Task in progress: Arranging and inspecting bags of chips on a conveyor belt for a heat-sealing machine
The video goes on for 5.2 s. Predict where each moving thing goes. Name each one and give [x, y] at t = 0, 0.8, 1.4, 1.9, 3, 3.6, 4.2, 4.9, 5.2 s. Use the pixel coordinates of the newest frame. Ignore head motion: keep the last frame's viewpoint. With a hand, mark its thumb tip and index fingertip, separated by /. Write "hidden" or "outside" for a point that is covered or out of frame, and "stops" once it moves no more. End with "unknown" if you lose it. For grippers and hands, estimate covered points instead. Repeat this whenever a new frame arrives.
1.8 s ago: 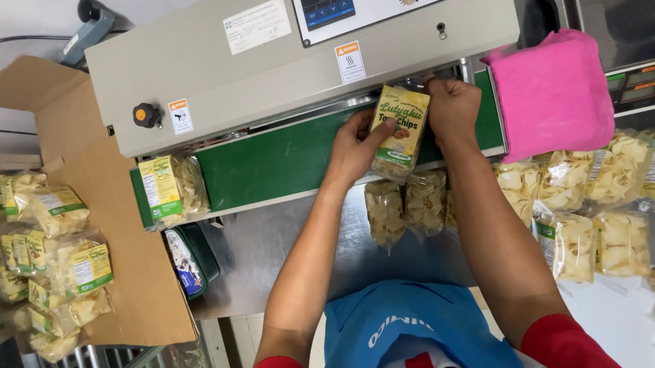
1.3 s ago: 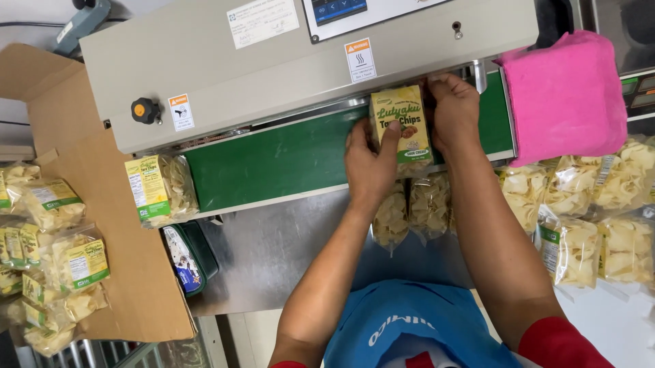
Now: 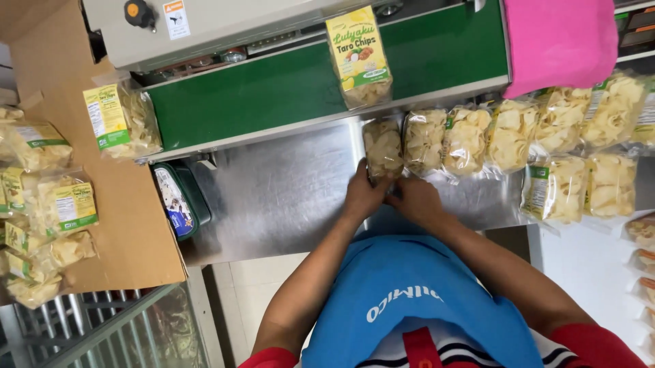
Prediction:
bag of taro chips: [359, 58] [359, 58] [359, 58] [359, 58] [257, 83] [238, 86] [224, 85] [205, 43] [205, 43]
bag of taro chips: [383, 149] [400, 188] [418, 171] [431, 155] [452, 157] [463, 141] [433, 95] [411, 62] [405, 49]
left hand: [394, 172]/[365, 158] [400, 196]/[401, 192] [408, 162]/[408, 166] [324, 122]/[293, 104] [287, 99]/[216, 82] [269, 102]/[199, 89] [252, 104]/[186, 92] [325, 101]/[287, 70] [391, 84]/[363, 47]
right hand: [383, 197]/[397, 192] [409, 200]/[405, 187] [423, 161]/[428, 162] [454, 139]/[453, 143] [481, 134]/[482, 141] [506, 102]/[507, 108] [473, 47]/[472, 67] [446, 9]/[455, 26] [436, 2]/[449, 17]

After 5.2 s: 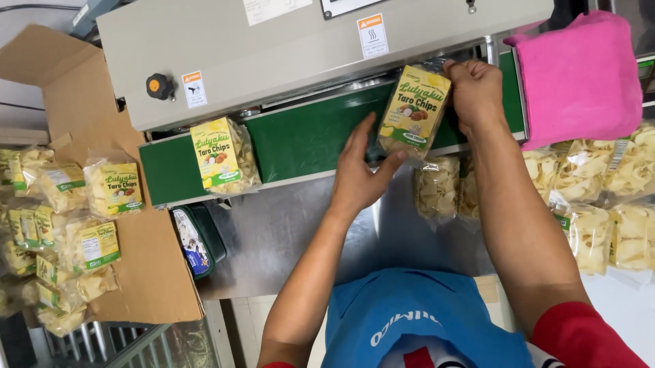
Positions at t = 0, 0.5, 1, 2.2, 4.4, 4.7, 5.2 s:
bag of taro chips: [225, 155] [225, 155] [225, 155] [225, 155] [225, 155] [43, 233] [54, 222]
bag of taro chips: [414, 110] [415, 111] [404, 110] [371, 94] stops
bag of taro chips: [437, 189] [437, 189] [437, 189] [378, 235] [410, 200] [381, 224] [387, 241]
bag of taro chips: [114, 188] [114, 188] [114, 188] [114, 188] [19, 223] [22, 176] [22, 176]
left hand: [400, 154]/[372, 115] [419, 146]/[388, 120] [415, 153]/[370, 124] [404, 263]/[402, 216] [17, 240]/[11, 251] [105, 211]/[74, 205] [97, 209]/[60, 217]
right hand: [445, 62]/[459, 80] [442, 59]/[442, 59] [433, 101]/[424, 88] [409, 256]/[398, 242] [428, 188]/[428, 186] [399, 224]/[399, 222] [406, 257]/[406, 252]

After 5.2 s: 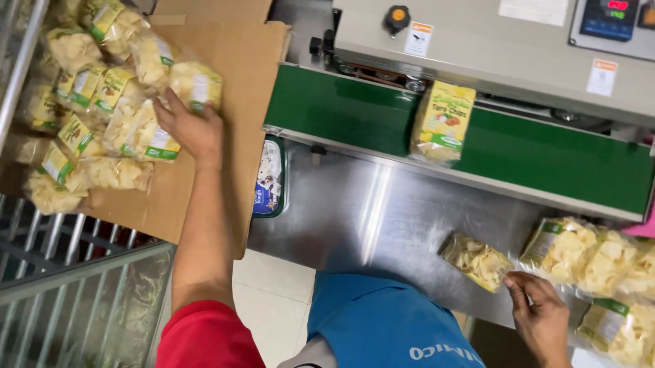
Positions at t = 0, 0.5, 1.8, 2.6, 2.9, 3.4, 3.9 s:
bag of taro chips: [442, 123] [423, 119] [377, 109] [357, 107] [353, 106] [321, 130] [280, 160]
bag of taro chips: [478, 262] [490, 272] [543, 283] [536, 282] [536, 284] [527, 280] [521, 276]
left hand: [206, 101]/[171, 88] [451, 156]/[414, 113] [422, 144]/[378, 100] [396, 142]/[353, 102] [387, 142]/[342, 104] [321, 170]/[299, 146] [258, 214]/[280, 183]
right hand: [506, 282]/[506, 278] [524, 289]/[520, 285] [564, 304]/[560, 294] [561, 302]/[558, 294] [560, 301]/[556, 294] [551, 294]/[548, 289] [544, 284]/[543, 283]

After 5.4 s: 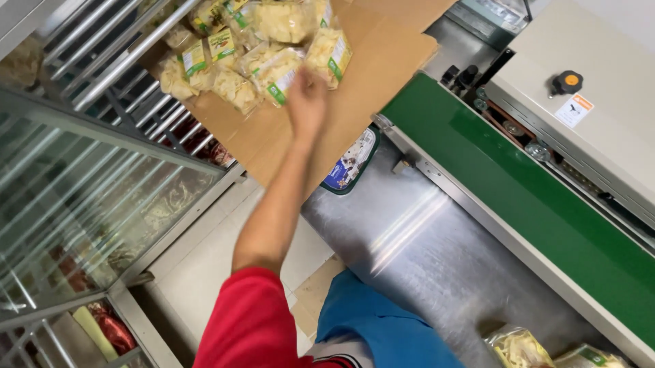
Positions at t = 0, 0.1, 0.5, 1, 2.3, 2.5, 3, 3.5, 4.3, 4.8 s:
bag of taro chips: [594, 360] [594, 360] [594, 360] [594, 360] [594, 360] [594, 360] [594, 360] outside outside outside
left hand: [330, 81]/[310, 71] [400, 137]/[391, 123] outside/[546, 355] outside outside outside outside outside outside outside

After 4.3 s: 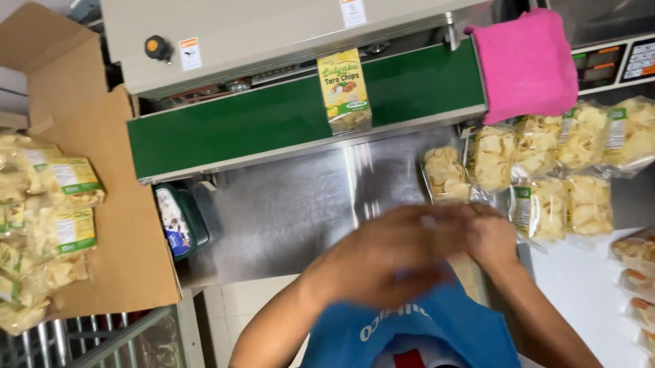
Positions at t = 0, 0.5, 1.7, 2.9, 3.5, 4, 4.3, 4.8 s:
bag of taro chips: [345, 92] [345, 92] [345, 92] [259, 116] [245, 118] [237, 118] [219, 114] [219, 114]
bag of taro chips: [447, 176] [423, 208] [424, 178] [444, 171] [428, 131] [411, 109] [400, 101] [396, 100]
left hand: [451, 281]/[473, 260] [424, 216]/[429, 205] [349, 149]/[311, 132] [287, 133]/[220, 124] [273, 135]/[207, 130] [266, 138]/[198, 131] [277, 139]/[215, 131] [388, 120]/[359, 87]
right hand: [456, 220]/[461, 217] [429, 225]/[427, 206] [445, 171]/[446, 173] [474, 148]/[473, 154] [456, 93]/[450, 103] [436, 60]/[437, 72] [428, 49]/[427, 59] [415, 43]/[418, 51]

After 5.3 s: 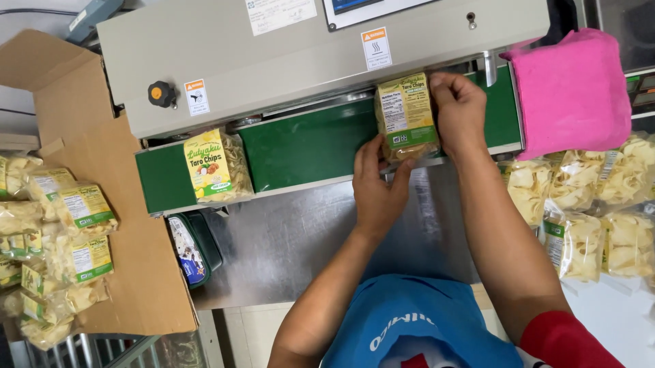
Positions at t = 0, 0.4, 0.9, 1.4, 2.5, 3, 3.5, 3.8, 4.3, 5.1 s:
bag of taro chips: [218, 166] [218, 166] [218, 166] [218, 166] [218, 166] [129, 197] [15, 303] [8, 293] [15, 293] [15, 293]
bag of taro chips: [406, 117] [364, 102] [364, 102] [364, 102] [364, 102] [364, 102] [364, 102] [364, 102] [364, 102] [266, 128]
bag of taro chips: [525, 189] [547, 189] [515, 228] [407, 326] [360, 349] [322, 322] [325, 285] [321, 281] [263, 326] [426, 324]
left hand: [408, 160]/[382, 135] [372, 203]/[337, 172] [428, 272]/[427, 238] [420, 287]/[415, 245] [197, 226]/[148, 222] [161, 201]/[105, 207] [38, 297]/[15, 325] [24, 283]/[7, 315] [230, 227]/[171, 208] [275, 184]/[212, 174]
right hand: [434, 82]/[429, 82] [501, 184]/[518, 173] [485, 242]/[500, 218] [426, 288]/[421, 255] [406, 285]/[402, 280] [378, 274]/[378, 268] [375, 246]/[375, 236] [368, 244]/[371, 231] [336, 282]/[334, 280] [450, 280]/[446, 272]

